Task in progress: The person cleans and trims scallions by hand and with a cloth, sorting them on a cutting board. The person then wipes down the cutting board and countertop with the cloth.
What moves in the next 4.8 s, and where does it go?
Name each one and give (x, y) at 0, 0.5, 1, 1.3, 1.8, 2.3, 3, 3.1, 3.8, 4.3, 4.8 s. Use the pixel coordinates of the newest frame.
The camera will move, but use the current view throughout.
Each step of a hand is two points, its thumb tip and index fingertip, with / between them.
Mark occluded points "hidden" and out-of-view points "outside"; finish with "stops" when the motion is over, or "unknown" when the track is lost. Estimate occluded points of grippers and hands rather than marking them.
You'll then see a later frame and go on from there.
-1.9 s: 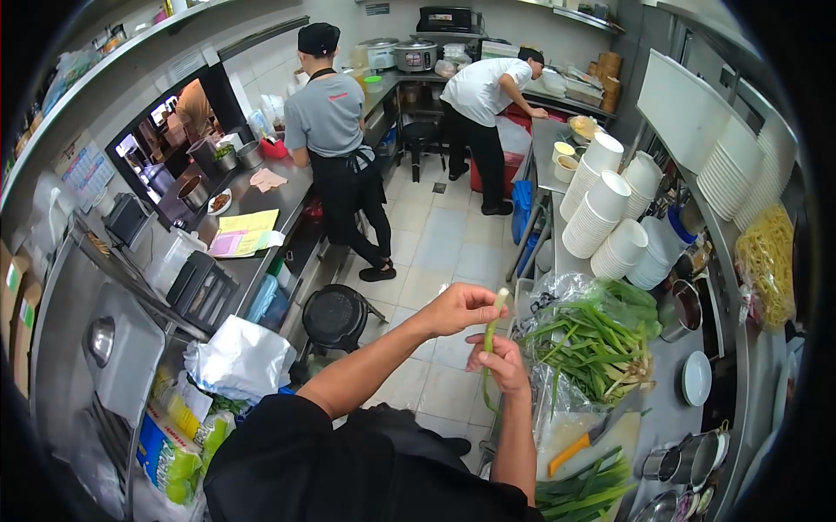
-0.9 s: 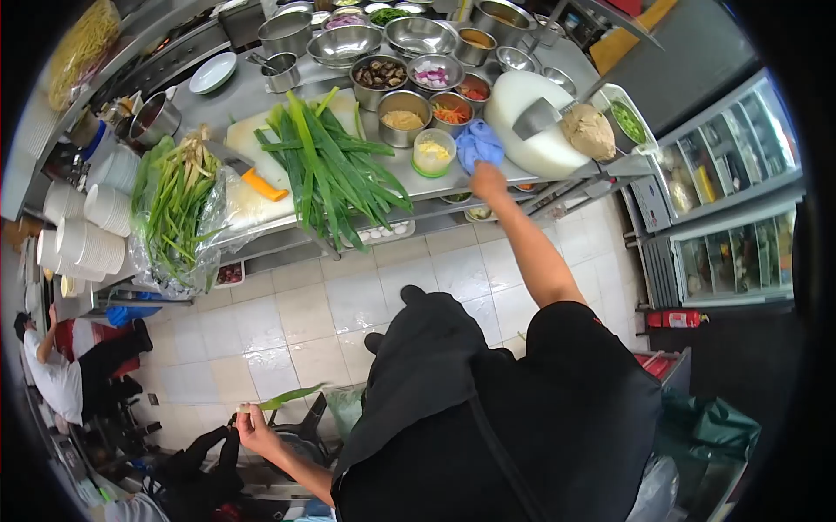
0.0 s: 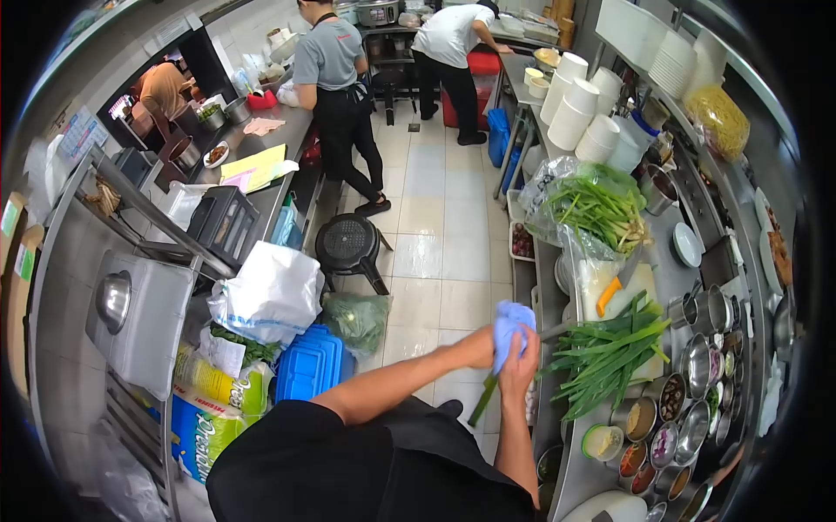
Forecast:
blue cloth: (513, 331) (459, 282) (460, 333) (565, 434) (591, 480) stops
orange-handled knife: (618, 279) (618, 279) (618, 279) (618, 279) (618, 279) (618, 279) (618, 279) (618, 279) (630, 268) (634, 255) (634, 255)
long green scallion: (495, 376) (470, 259) (403, 207) (420, 192) (548, 255) (536, 178) (616, 199) (637, 249) hidden hidden hidden
left hand: (515, 350)/(517, 341) (462, 249)/(467, 241) (350, 94)/(352, 93) (383, 85)/(388, 83) (561, 129)/(565, 126) (497, 84)/(497, 78) (624, 169)/(624, 173) (624, 195)/(623, 195) (616, 200)/(615, 199) (630, 213)/(626, 214) (625, 184)/(625, 180)
right hand: (518, 331)/(523, 325) (451, 277)/(463, 247) (461, 336)/(463, 323) (572, 433)/(575, 436) (564, 364)/(585, 346) (571, 301)/(569, 305) (614, 208)/(616, 213) (630, 246)/(630, 253) (616, 268)/(621, 268) (617, 224)/(618, 227) (629, 218)/(627, 226)

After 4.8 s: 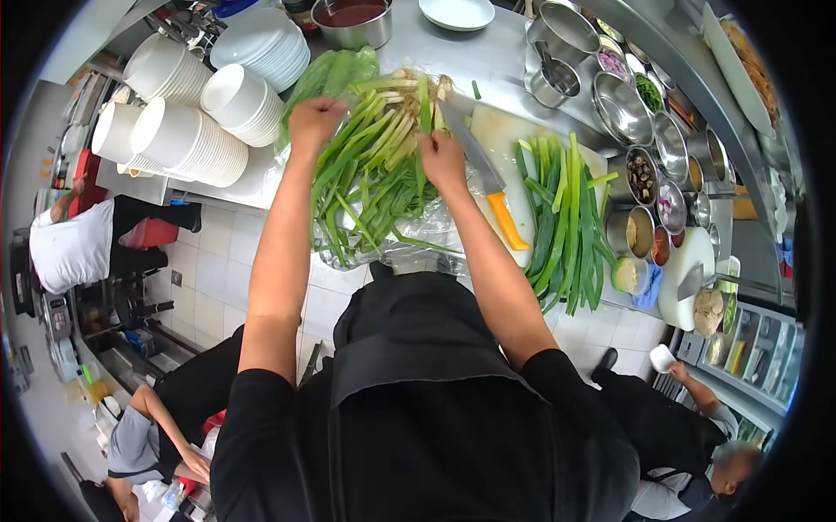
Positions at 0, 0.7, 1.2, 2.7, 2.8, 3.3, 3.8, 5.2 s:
blue cloth: (649, 286) (649, 286) (649, 286) (476, 117) (386, 124) (488, 133) stops
long green scallion: hidden (345, 134) (339, 143) (442, 143) (423, 151) (354, 151) (356, 122) (406, 140)
left hand: (347, 107)/(336, 99) (350, 116)/(351, 108) (344, 65)/(356, 61) (462, 144)/(467, 136) (435, 152)/(438, 142) (331, 90)/(349, 66) (321, 79)/(321, 64) (419, 127)/(403, 108)
right hand: (416, 137)/(424, 141) (415, 136)/(418, 128) (343, 90)/(337, 94) (500, 154)/(509, 134) (423, 117)/(454, 98) (384, 145)/(383, 131) (394, 120)/(383, 126) (467, 164)/(493, 110)

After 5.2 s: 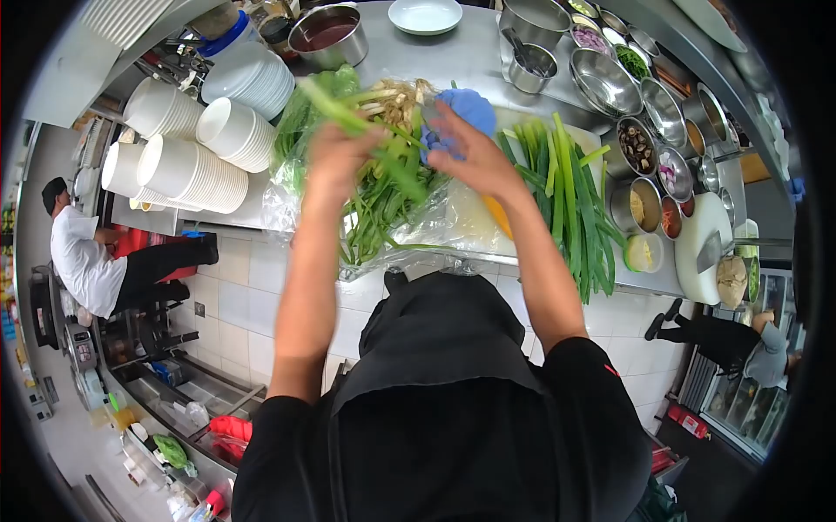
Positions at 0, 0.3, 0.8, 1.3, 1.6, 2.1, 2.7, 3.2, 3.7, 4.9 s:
blue cloth: (462, 120) (462, 120) (462, 120) (462, 120) (456, 122) (459, 114) (395, 149) (415, 156) (420, 156) (457, 140)
long green scallion: (372, 141) (558, 194) hidden hidden hidden hidden hidden hidden hidden hidden
long green scallion: hidden hidden (338, 176) (298, 181) (320, 177) (419, 167) (370, 116) (421, 180) (433, 185) (270, 142)
left hand: (380, 126)/(367, 112) (466, 122)/(458, 111) (345, 134)/(342, 125) (317, 138)/(318, 140) (333, 140)/(336, 129) (437, 137)/(438, 131) (292, 46)/(301, 41) (360, 111)/(382, 128) (391, 126)/(399, 154) (199, 102)/(214, 95)
right hand: (430, 152)/(453, 97) (560, 175)/(564, 142) (392, 128)/(395, 117) (359, 118)/(372, 118) (459, 130)/(473, 120) (466, 91)/(481, 90) (402, 144)/(416, 110) (410, 152)/(418, 122) (414, 148)/(420, 120) (416, 126)/(427, 95)

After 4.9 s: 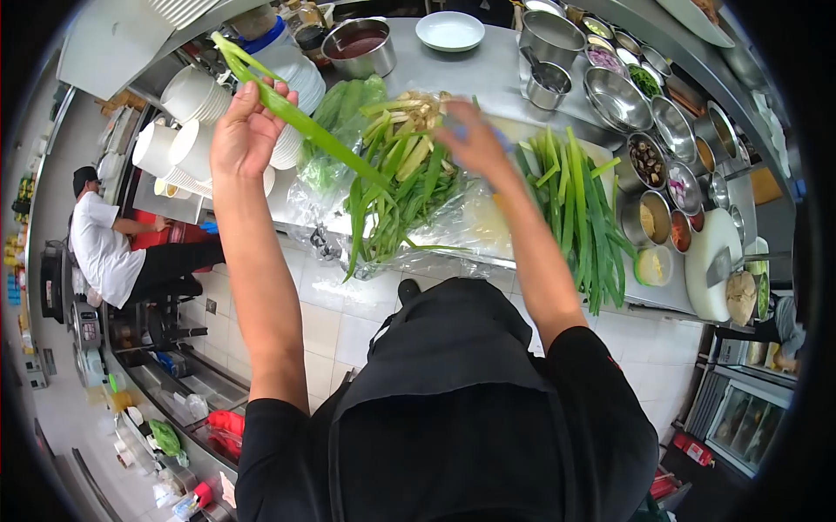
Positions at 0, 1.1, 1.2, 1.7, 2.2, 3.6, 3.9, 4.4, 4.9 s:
long green scallion: (307, 125) (572, 202) hidden hidden hidden hidden hidden hidden hidden
broad scallion leaf: hidden hidden hidden (359, 153) (337, 141) (407, 159) (418, 134) (443, 144) (434, 156)
left hand: (248, 81)/(261, 78) (479, 157)/(471, 140) (404, 137)/(401, 134) (356, 130)/(357, 129) (336, 114)/(338, 110) (342, 163)/(336, 156) (405, 198)/(394, 188) (338, 144)/(342, 140) (344, 163)/(341, 156)
right hand: (439, 127)/(449, 100) (581, 174)/(585, 155) (591, 185)/(599, 164) (483, 174)/(491, 160) (407, 143)/(408, 137) (407, 148)/(414, 126) (422, 143)/(426, 119) (445, 157)/(449, 141) (431, 168)/(437, 157)

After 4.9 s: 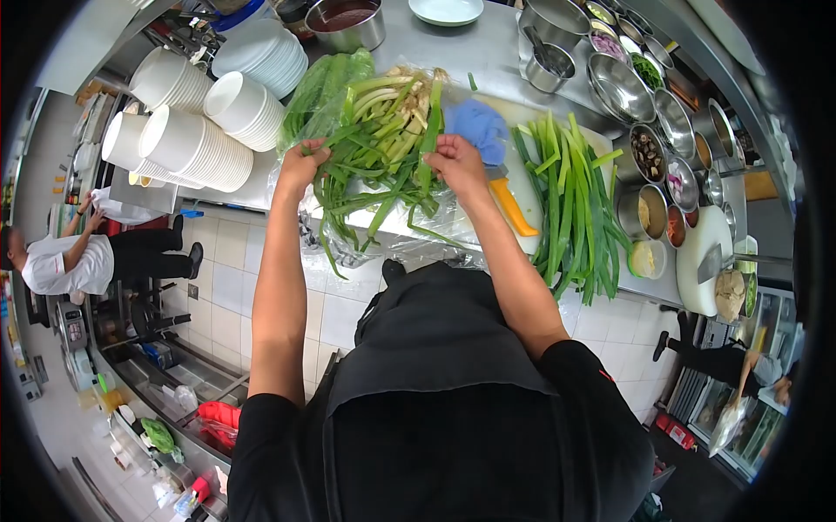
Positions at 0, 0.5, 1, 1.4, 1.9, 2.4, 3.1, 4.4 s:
broad scallion leaf: (430, 141) (407, 165) (407, 165) (407, 165) hidden hidden hidden hidden
long green scallion: hidden hidden hidden hidden hidden hidden (367, 161) (340, 127)
left hand: (329, 146)/(326, 138) (327, 158)/(312, 148) (350, 159)/(340, 142) (322, 149)/(322, 138) (306, 125)/(325, 118) (322, 131)/(313, 131) (383, 147)/(382, 142) (355, 92)/(335, 52)
right hand: (427, 154)/(433, 142) (423, 173)/(432, 157) (434, 168)/(440, 150) (427, 170)/(425, 152) (419, 139)/(419, 126) (417, 178)/(418, 159) (521, 197)/(528, 180) (472, 164)/(482, 140)

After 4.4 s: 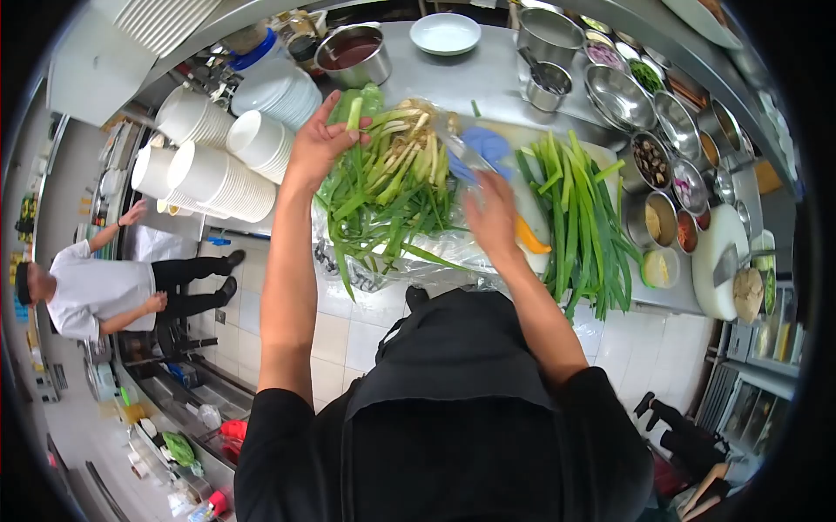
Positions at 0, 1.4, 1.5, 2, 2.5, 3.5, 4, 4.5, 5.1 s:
orange-handled knife: (494, 187) (494, 187) (494, 187) (494, 187) (494, 187) (506, 181) (515, 183) stops
long green scallion: (347, 163) (273, 124) (272, 128) (369, 150) (607, 228) hidden hidden hidden hidden
left hand: (357, 131)/(338, 94) (205, 117)/(201, 110) (198, 125)/(194, 115) (330, 108)/(307, 96) (336, 135)/(334, 126) (345, 281)/(340, 272) (391, 283)/(388, 266) (391, 311)/(384, 290) (401, 308)/(392, 286)
right hand: (471, 190)/(478, 166) (372, 146)/(375, 159) (395, 132)/(390, 154) (348, 144)/(362, 146) (596, 203)/(603, 202) (508, 221)/(522, 202) (508, 220)/(515, 200) (475, 224)/(492, 210) (472, 154)/(492, 135)

